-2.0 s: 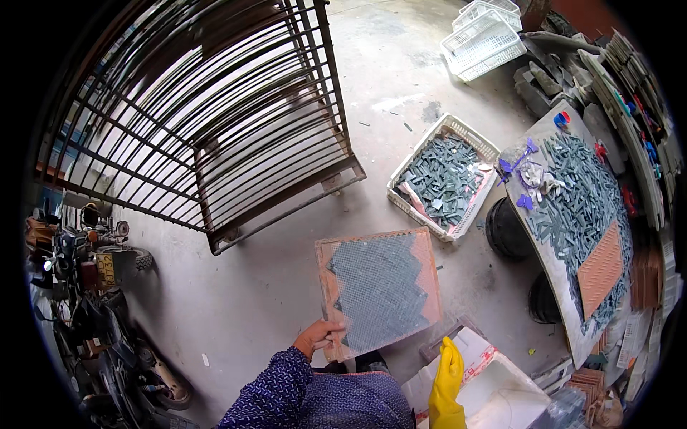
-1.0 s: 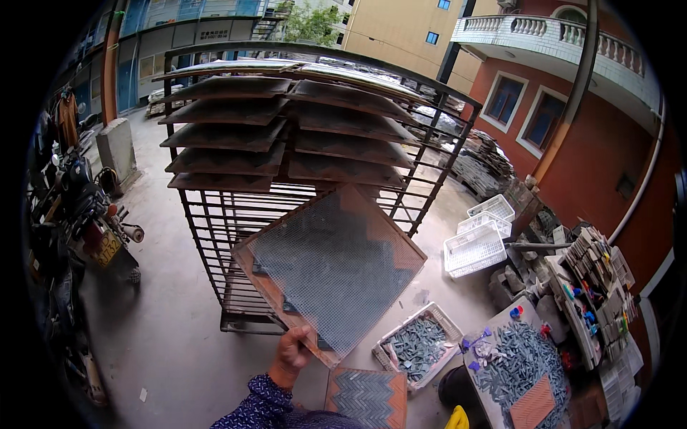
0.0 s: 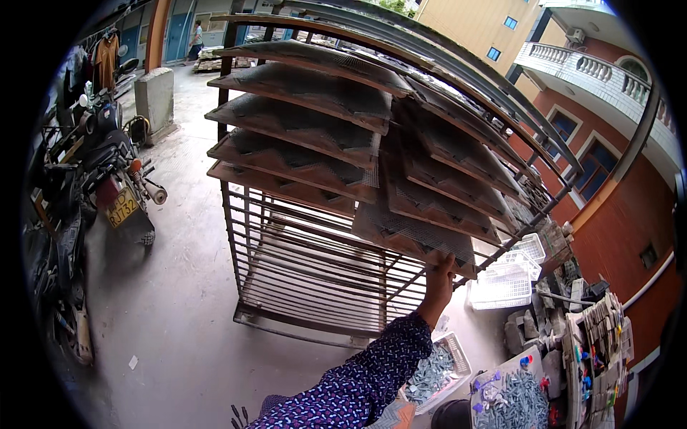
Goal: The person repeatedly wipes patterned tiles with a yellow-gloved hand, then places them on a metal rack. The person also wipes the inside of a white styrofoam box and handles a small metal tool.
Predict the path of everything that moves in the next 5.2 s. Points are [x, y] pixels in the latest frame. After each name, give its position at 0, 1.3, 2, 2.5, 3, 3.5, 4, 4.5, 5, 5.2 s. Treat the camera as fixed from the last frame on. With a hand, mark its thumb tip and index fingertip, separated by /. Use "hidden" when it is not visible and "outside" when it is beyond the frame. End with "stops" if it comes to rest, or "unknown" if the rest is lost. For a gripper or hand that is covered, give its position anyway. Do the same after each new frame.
left hand: [450, 257]/[446, 250] [429, 223]/[429, 225] outside outside outside outside outside outside outside outside
right hand: outside/[487, 428] outside unknown

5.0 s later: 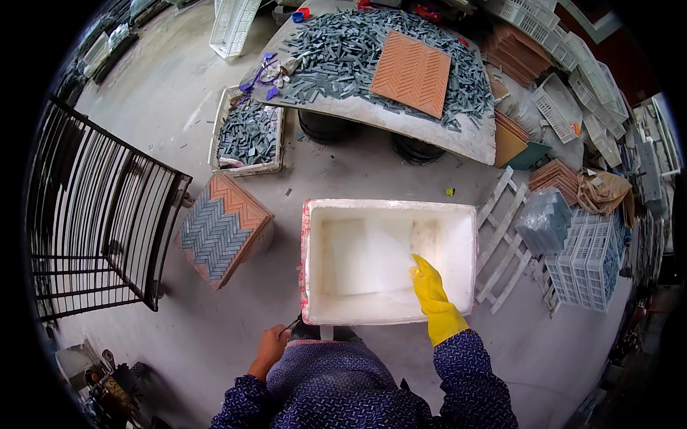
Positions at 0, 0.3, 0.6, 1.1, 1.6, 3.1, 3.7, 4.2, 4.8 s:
translucent white mesh sheet: [384, 255] [424, 264] [355, 267] [229, 244] [231, 239] [230, 243] [228, 239] [229, 238] [234, 238]
small metal tweezers: [291, 325] [275, 340] [238, 340] [212, 340] [236, 354] [243, 346] stops
left hand: [289, 331]/[287, 335] [274, 346]/[274, 348] [239, 341]/[241, 342] [211, 342]/[216, 346] [236, 353]/[242, 357] [243, 344]/[248, 349] stops
right hand: [417, 271]/[412, 257] [458, 269]/[451, 258] [408, 273]/[395, 258] [246, 231]/[240, 228] [242, 219]/[238, 219] [237, 215]/[236, 219] [232, 214]/[234, 218] [234, 207]/[237, 213] [238, 201]/[242, 208]

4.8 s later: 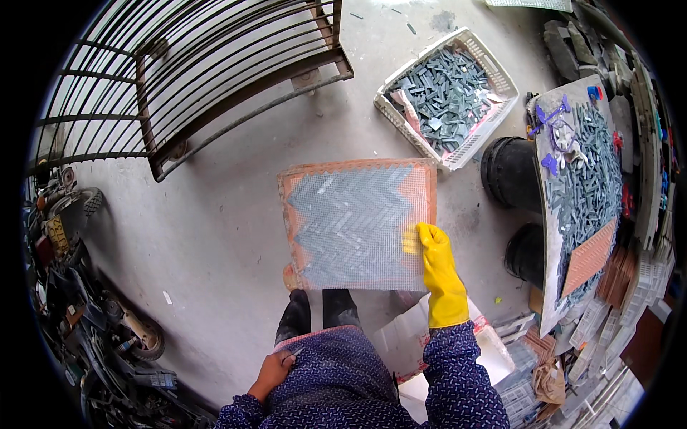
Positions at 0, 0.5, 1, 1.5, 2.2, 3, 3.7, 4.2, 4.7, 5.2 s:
small metal tweezers: [292, 355] [289, 356] [273, 355] [276, 354] [289, 354] [284, 356] [282, 358] [265, 354] [260, 350] [257, 349]
left hand: [294, 358]/[292, 360] [288, 359]/[286, 363] [272, 358]/[270, 364] [275, 358]/[273, 364] [287, 357]/[287, 364] [283, 360]/[283, 366] [277, 361]/[277, 368] [264, 358]/[265, 365] [258, 355]/[259, 362] [254, 353]/[255, 360]
right hand: [425, 227]/[415, 228] [403, 227]/[423, 203] [345, 223]/[359, 196] [325, 220]/[332, 190] [344, 216]/[360, 186] [341, 209]/[365, 187] [313, 227]/[338, 208] [368, 225]/[393, 209] [284, 248]/[302, 225] [393, 241]/[416, 226]

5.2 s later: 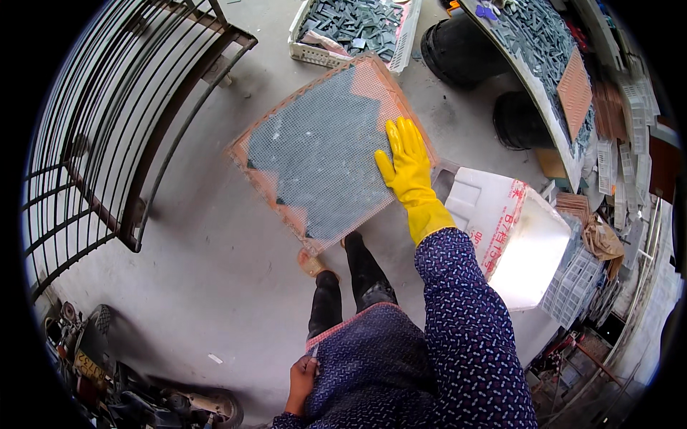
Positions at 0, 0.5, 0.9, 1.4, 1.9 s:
small metal tweezers: [315, 353] [323, 347] [320, 346] [328, 342] [336, 338]
left hand: [314, 359]/[319, 366] [321, 354]/[324, 361] [318, 352]/[322, 360] [317, 348]/[322, 357] [336, 343]/[340, 351]
right hand: [380, 155]/[394, 127] [279, 230]/[283, 194] [361, 166]/[379, 135] [331, 131]/[345, 97] [305, 129]/[316, 93]

